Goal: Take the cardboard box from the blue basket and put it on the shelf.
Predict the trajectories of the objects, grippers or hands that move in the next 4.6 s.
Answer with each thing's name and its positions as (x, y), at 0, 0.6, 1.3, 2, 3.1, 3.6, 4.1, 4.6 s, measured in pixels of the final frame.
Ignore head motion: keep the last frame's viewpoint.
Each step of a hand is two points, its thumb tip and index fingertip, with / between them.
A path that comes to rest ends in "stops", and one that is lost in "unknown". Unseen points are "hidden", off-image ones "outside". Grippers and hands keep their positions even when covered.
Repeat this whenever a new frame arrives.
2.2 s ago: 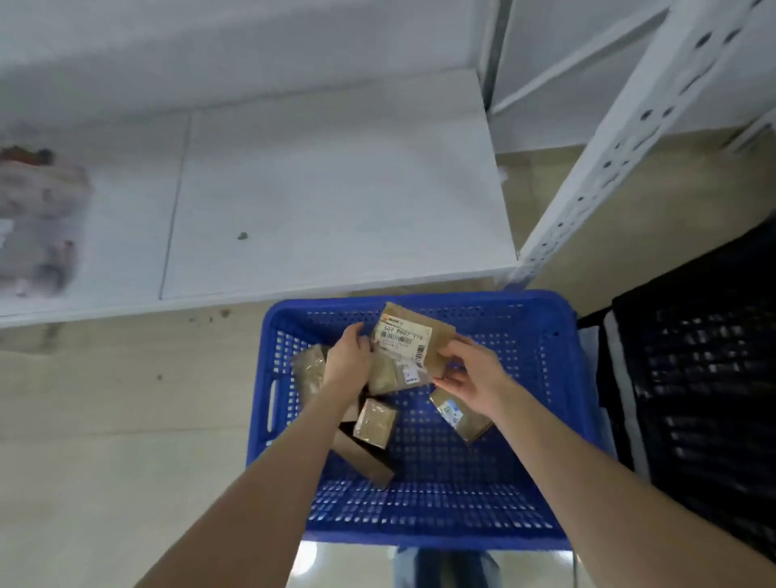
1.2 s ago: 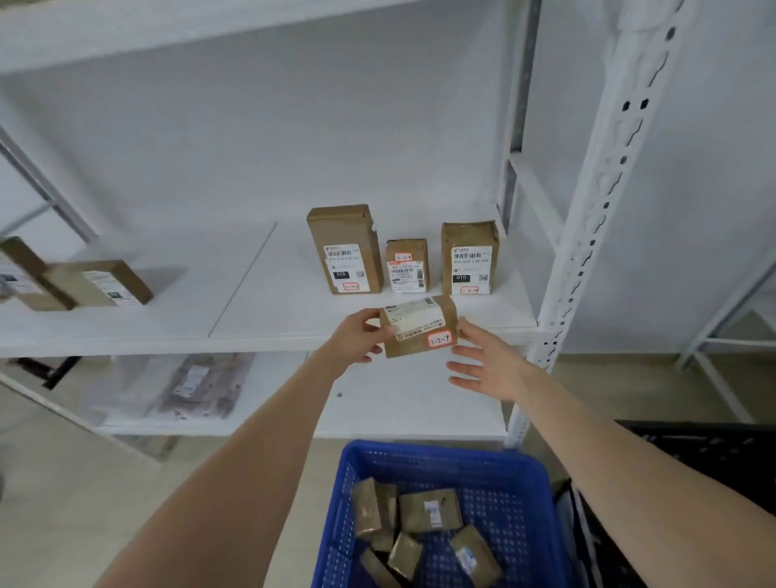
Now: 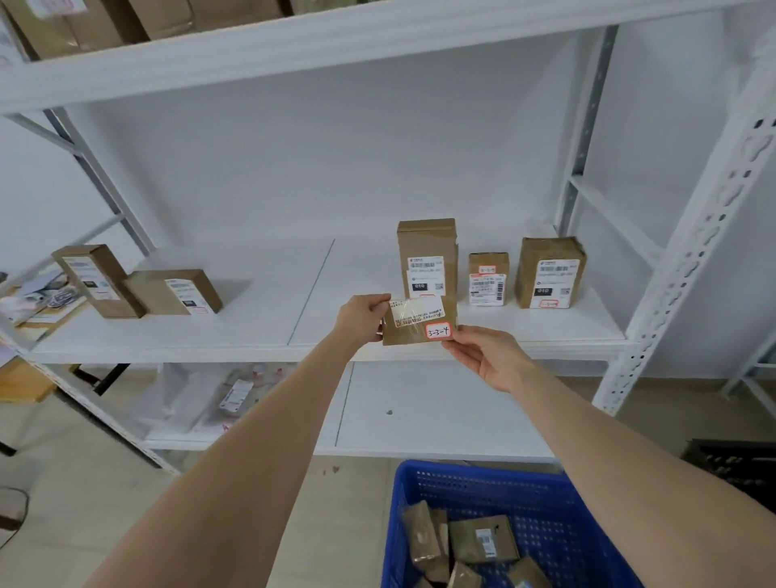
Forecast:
small cardboard box with white label: (420, 320) (280, 321) (259, 318) (271, 326) (280, 310) (288, 297) (286, 293) (279, 295)
left hand: (381, 306)/(389, 298) (229, 313)/(242, 306) (218, 310)/(226, 304) (232, 322)/(240, 317) (243, 308)/(256, 302) (254, 290)/(268, 285) (254, 295)/(267, 283) (305, 361)/(322, 342)
right hand: (452, 337)/(449, 332) (289, 335)/(294, 330) (264, 340)/(258, 327) (275, 340)/(274, 339) (279, 321)/(281, 302) (286, 307)/(289, 288) (283, 313)/(288, 282) (332, 370)/(346, 339)

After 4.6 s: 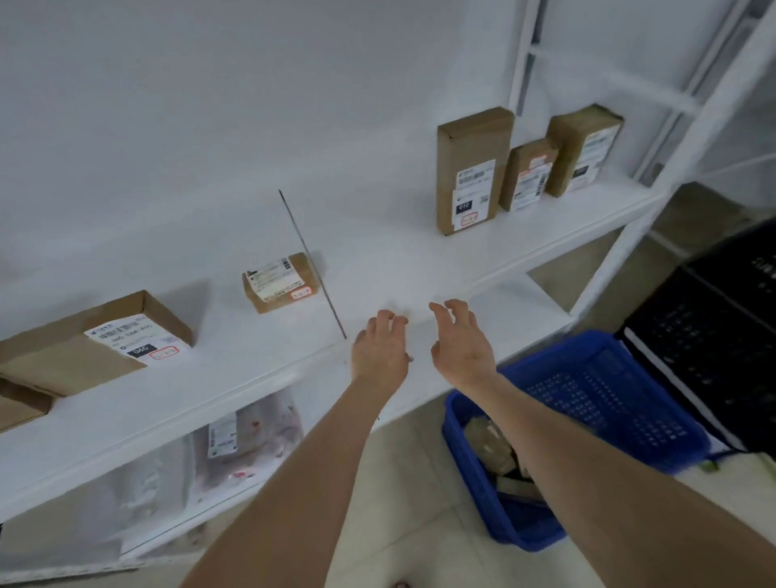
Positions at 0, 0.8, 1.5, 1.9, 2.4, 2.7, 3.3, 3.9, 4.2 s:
taped cardboard box with 010 label: hidden hidden (571, 423) (566, 428) (595, 374) (637, 338) (706, 230) (693, 186) (691, 176)
left hand: (396, 346)/(400, 313) (609, 398)/(598, 372) (562, 440)/(552, 426) (552, 436)/(542, 429) (563, 351)/(540, 355) (593, 296)/(581, 312) (656, 246)/(668, 261) (653, 216)/(624, 212) (663, 197)/(627, 193)
right hand: (440, 339)/(435, 296) (622, 402)/(633, 364) (574, 448)/(578, 415) (568, 437)/(564, 419) (605, 365)/(595, 381) (649, 316)/(648, 342) (716, 284)/(687, 275) (718, 246)/(697, 233) (722, 234)/(705, 217)

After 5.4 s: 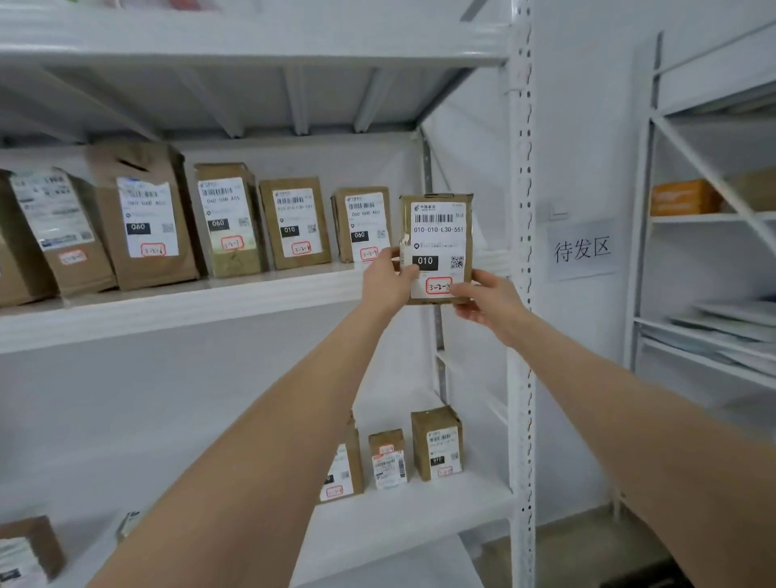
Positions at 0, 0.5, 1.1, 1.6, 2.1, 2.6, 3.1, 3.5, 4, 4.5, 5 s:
taped cardboard box with 010 label: (436, 249) (442, 200) (436, 216) (438, 217) (436, 218) (429, 218) stops
left hand: (412, 266)/(402, 251) (425, 216)/(423, 211) (431, 212)/(407, 202) (441, 206)/(434, 162) (427, 215)/(427, 173) (419, 218)/(418, 177) (414, 216)/(416, 175) (411, 200)/(417, 166) (405, 205)/(411, 175) (404, 241)/(412, 207) (421, 346)/(422, 309)
right hand: (450, 290)/(451, 275) (459, 230)/(466, 215) (456, 238)/(460, 226) (459, 237)/(464, 209) (458, 243)/(455, 220) (440, 241)/(446, 223) (434, 234)/(438, 229) (436, 231)/(439, 227) (440, 236)/(441, 225) (436, 254)/(434, 221) (448, 341)/(441, 307)

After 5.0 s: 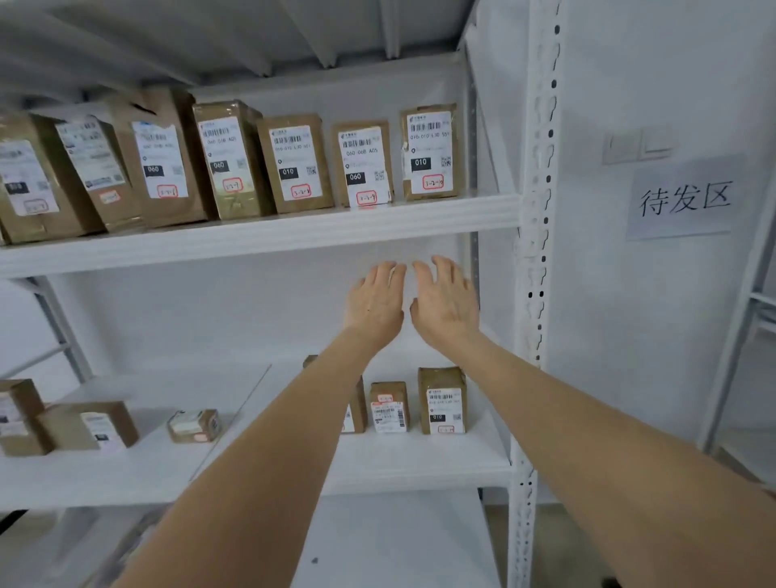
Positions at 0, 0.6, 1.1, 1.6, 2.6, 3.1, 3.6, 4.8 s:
thick cardboard box with 010 label: hidden outside outside outside outside (412, 566) (417, 493) (41, 322)
left hand: (391, 299)/(399, 259) (392, 463)/(403, 430) outside outside outside (389, 564)/(376, 562) (391, 481)/(394, 486) outside/(30, 309)
right hand: (420, 297)/(419, 258) (421, 460)/(423, 430) outside outside outside outside (424, 525)/(424, 524) (32, 359)/(80, 333)

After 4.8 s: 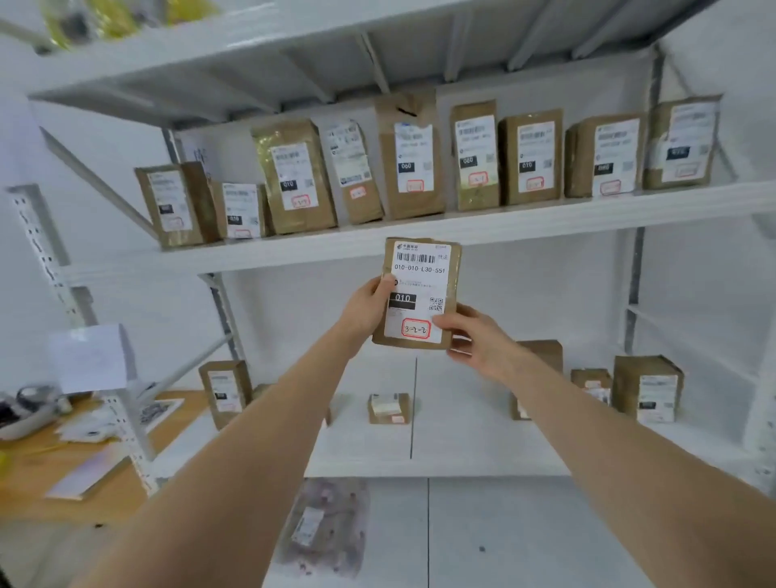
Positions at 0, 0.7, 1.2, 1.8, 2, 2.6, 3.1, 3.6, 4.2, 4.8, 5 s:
thick cardboard box with 010 label: (417, 293) (271, 164) (206, 180) (175, 213) (169, 214) (166, 217) (179, 214) (183, 214) (188, 214) (197, 213) (199, 214)
left hand: (391, 275)/(399, 283) (234, 155)/(249, 165) (187, 147)/(165, 131) (152, 177)/(158, 170) (143, 179)/(149, 172) (143, 187)/(141, 175) (169, 194)/(159, 168) (172, 203)/(170, 168) (182, 204)/(179, 169) (189, 201)/(186, 170) (190, 201)/(189, 171)
right hand: (430, 322)/(435, 304) (278, 191)/(293, 174) (211, 206)/(225, 192) (176, 232)/(190, 215) (168, 233)/(190, 219) (171, 233)/(187, 226) (192, 236)/(204, 231) (204, 237)/(214, 228) (205, 213)/(194, 171) (213, 216)/(203, 178) (216, 216)/(206, 179)

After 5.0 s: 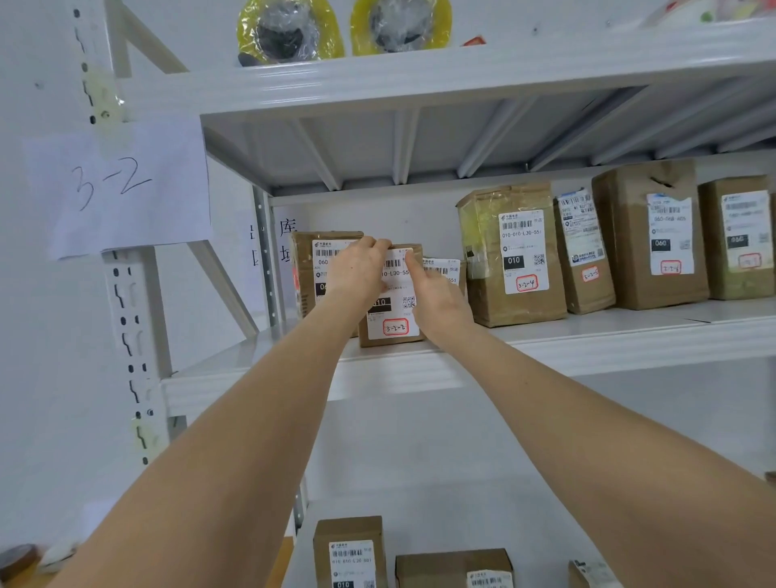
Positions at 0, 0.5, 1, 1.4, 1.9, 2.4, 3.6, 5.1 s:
left hand: (383, 277)/(385, 236) (371, 273)/(381, 225) (478, 311)/(490, 273) (672, 411)/(694, 368) outside outside outside outside
right hand: (422, 301)/(411, 247) (424, 306)/(417, 255) (504, 324)/(508, 276) (744, 436)/(736, 376) outside outside outside outside

